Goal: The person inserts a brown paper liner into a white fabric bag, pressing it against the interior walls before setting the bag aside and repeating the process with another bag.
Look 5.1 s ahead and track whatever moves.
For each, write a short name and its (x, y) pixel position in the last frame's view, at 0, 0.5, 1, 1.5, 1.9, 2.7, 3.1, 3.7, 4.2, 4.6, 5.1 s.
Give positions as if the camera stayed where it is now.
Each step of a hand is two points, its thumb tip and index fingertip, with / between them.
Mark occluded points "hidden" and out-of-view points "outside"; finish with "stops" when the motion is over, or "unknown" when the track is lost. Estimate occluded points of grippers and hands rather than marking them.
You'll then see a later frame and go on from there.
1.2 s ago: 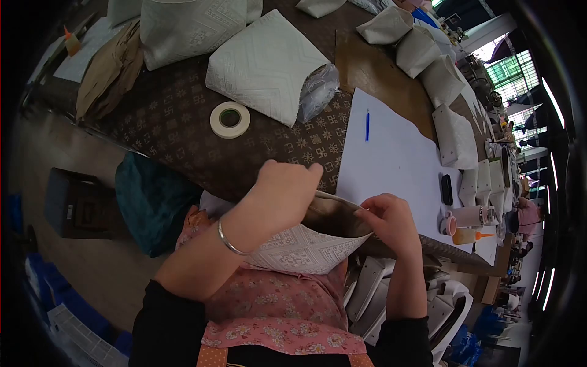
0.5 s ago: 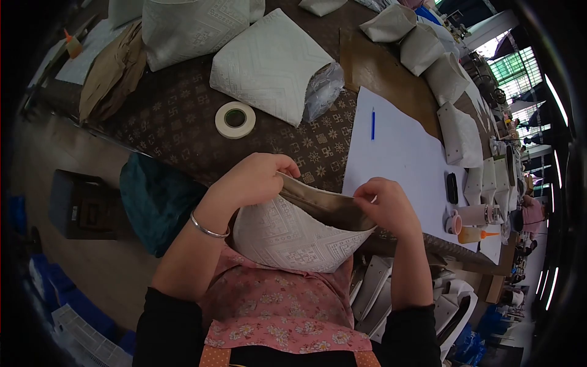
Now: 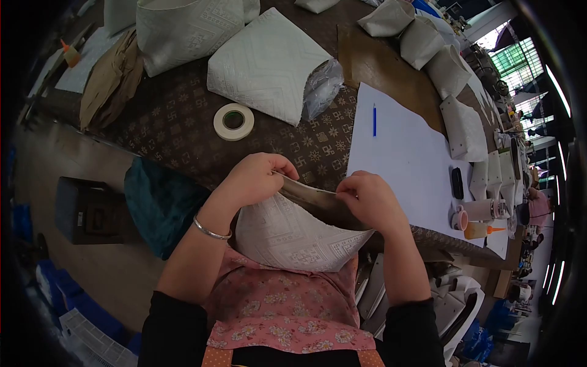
white embossed bag with brown lining: (300, 229) (296, 232) (295, 233) (295, 233) (298, 232) (298, 230) (301, 229) (315, 233) (318, 232) (321, 236) (309, 235)
left hand: (276, 182)/(292, 180) (276, 185)/(292, 184) (277, 186)/(292, 183) (279, 192)/(292, 183) (279, 190)/(291, 183) (287, 187)/(287, 185) (284, 183)/(284, 180) (272, 179)/(282, 177) (264, 172)/(262, 160) (252, 167)/(257, 160) (265, 240)/(254, 210)
right hand: (344, 195)/(343, 193) (323, 201)/(325, 192) (322, 203)/(325, 197) (324, 202)/(327, 195) (331, 210)/(333, 195) (319, 196)/(320, 191) (298, 190)/(298, 190) (374, 205)/(368, 208) (369, 193)/(362, 205) (364, 250)/(366, 216) (352, 249)/(349, 229)

